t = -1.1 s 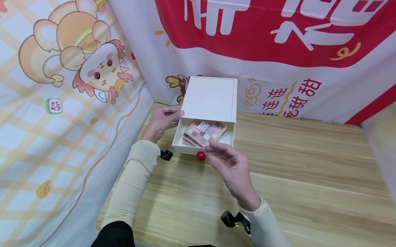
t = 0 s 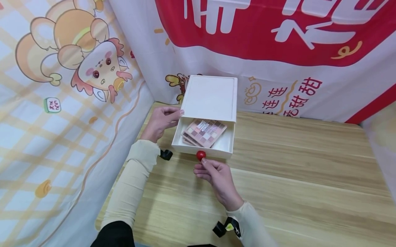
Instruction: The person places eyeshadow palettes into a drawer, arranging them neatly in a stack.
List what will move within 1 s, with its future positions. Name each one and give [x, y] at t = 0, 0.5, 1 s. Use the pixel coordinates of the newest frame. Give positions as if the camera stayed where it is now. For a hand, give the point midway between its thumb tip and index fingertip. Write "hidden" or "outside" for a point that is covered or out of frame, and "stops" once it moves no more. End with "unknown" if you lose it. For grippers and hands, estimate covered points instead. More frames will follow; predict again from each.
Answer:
right hand: [197, 161] [196, 158] [199, 148]

